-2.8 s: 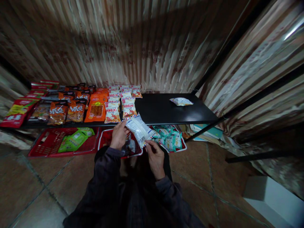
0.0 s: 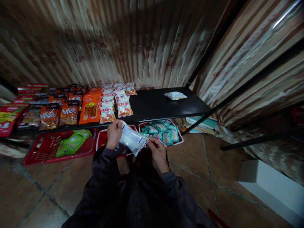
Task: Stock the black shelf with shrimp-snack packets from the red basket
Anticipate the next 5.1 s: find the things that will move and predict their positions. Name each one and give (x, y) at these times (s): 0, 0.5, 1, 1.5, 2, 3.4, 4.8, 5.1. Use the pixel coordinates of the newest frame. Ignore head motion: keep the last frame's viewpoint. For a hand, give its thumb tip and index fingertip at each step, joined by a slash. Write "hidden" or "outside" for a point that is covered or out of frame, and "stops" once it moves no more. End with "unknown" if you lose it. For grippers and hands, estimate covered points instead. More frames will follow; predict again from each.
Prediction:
white shrimp-snack packet with striped edges: (133, 139) (137, 133) (138, 126) (140, 131) (142, 134) (137, 132) (139, 131) (142, 123)
left hand: (122, 122)/(123, 126) (125, 123)/(126, 126) (137, 134)/(138, 133) (139, 138)/(138, 135) (140, 141)/(138, 136) (142, 149)/(142, 137) (139, 133)/(135, 130) (142, 126)/(137, 123)
right hand: (147, 140)/(147, 140) (152, 139)/(153, 140) (150, 136)/(152, 138) (150, 135)/(149, 133) (150, 133)/(151, 129) (142, 137)/(138, 133) (143, 133)/(141, 130) (146, 125)/(143, 125)

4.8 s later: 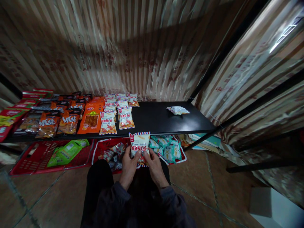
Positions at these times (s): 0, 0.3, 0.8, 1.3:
white shrimp-snack packet with striped edges: (140, 148) (144, 139) (147, 115) (143, 102)
left hand: (140, 150)/(135, 146) (143, 142)/(138, 137) (144, 120)/(139, 115) (143, 108)/(139, 104)
right hand: (144, 152)/(142, 147) (148, 142)/(144, 141) (149, 115)/(146, 117) (145, 102)/(146, 103)

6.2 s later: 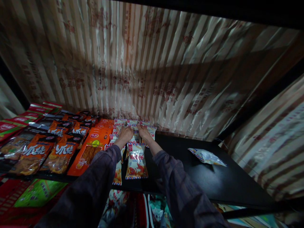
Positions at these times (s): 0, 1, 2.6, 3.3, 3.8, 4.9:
white shrimp-snack packet with striped edges: (151, 134) (151, 134) (149, 133) (148, 132) (148, 134) (148, 143)
right hand: (138, 123)/(135, 126) (145, 127)/(142, 126) (151, 138)/(153, 132) (149, 140)/(153, 133) (151, 140)/(154, 132) outside/(143, 226)

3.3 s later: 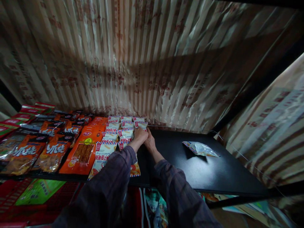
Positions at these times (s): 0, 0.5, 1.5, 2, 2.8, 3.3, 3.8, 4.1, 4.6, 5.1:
white shrimp-snack packet with striped edges: (141, 127) (141, 129) (141, 138) stops
left hand: (145, 132)/(143, 131) (147, 134)/(146, 131) outside outside/(160, 223) (150, 226)/(147, 225) (138, 223)/(134, 216) (128, 225)/(128, 217) outside/(128, 222) outside/(141, 218) outside/(148, 221)
right hand: (142, 135)/(147, 128) (144, 135)/(147, 127) outside/(136, 217) outside/(160, 218) outside outside outside outside outside outside

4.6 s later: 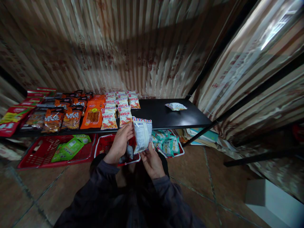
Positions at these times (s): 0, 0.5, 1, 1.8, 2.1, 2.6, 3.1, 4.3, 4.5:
left hand: (133, 124)/(135, 124) (142, 136)/(139, 129) (142, 136)/(139, 132) (138, 139)/(135, 133) (138, 139)/(135, 133) (145, 141)/(144, 140) (143, 143)/(141, 140) (143, 146)/(141, 145) (141, 145)/(140, 146)
right hand: (149, 141)/(146, 142) (148, 140)/(146, 140) (140, 144)/(144, 141) (149, 140)/(150, 139) (150, 143)/(151, 141) (146, 141)/(148, 140) (157, 128)/(155, 128) (148, 133)/(147, 128) (146, 135)/(148, 128)

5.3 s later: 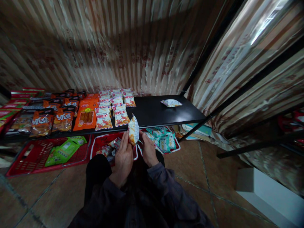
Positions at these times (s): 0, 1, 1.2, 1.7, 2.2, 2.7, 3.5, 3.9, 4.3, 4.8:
white shrimp-snack packet with striped edges: (134, 130) (138, 136) (138, 139) (133, 138) (132, 136) (130, 140) (129, 141) (138, 133) (141, 130) (139, 118)
left hand: (130, 147)/(134, 137) (135, 152)/(137, 150) (126, 137)/(126, 135) (124, 127)/(123, 129) (124, 123)/(123, 125) (128, 125)/(127, 124) (126, 122)/(125, 124) (129, 121)/(128, 123) (138, 128)/(136, 128) (139, 117)/(137, 116)
right hand: (143, 133)/(138, 131) (143, 145)/(141, 132) (145, 146)/(140, 135) (142, 145)/(138, 141) (136, 149)/(135, 144) (135, 151)/(134, 147) (141, 145)/(138, 148) (147, 141)/(146, 143) (148, 138)/(146, 138) (147, 123)/(150, 118)

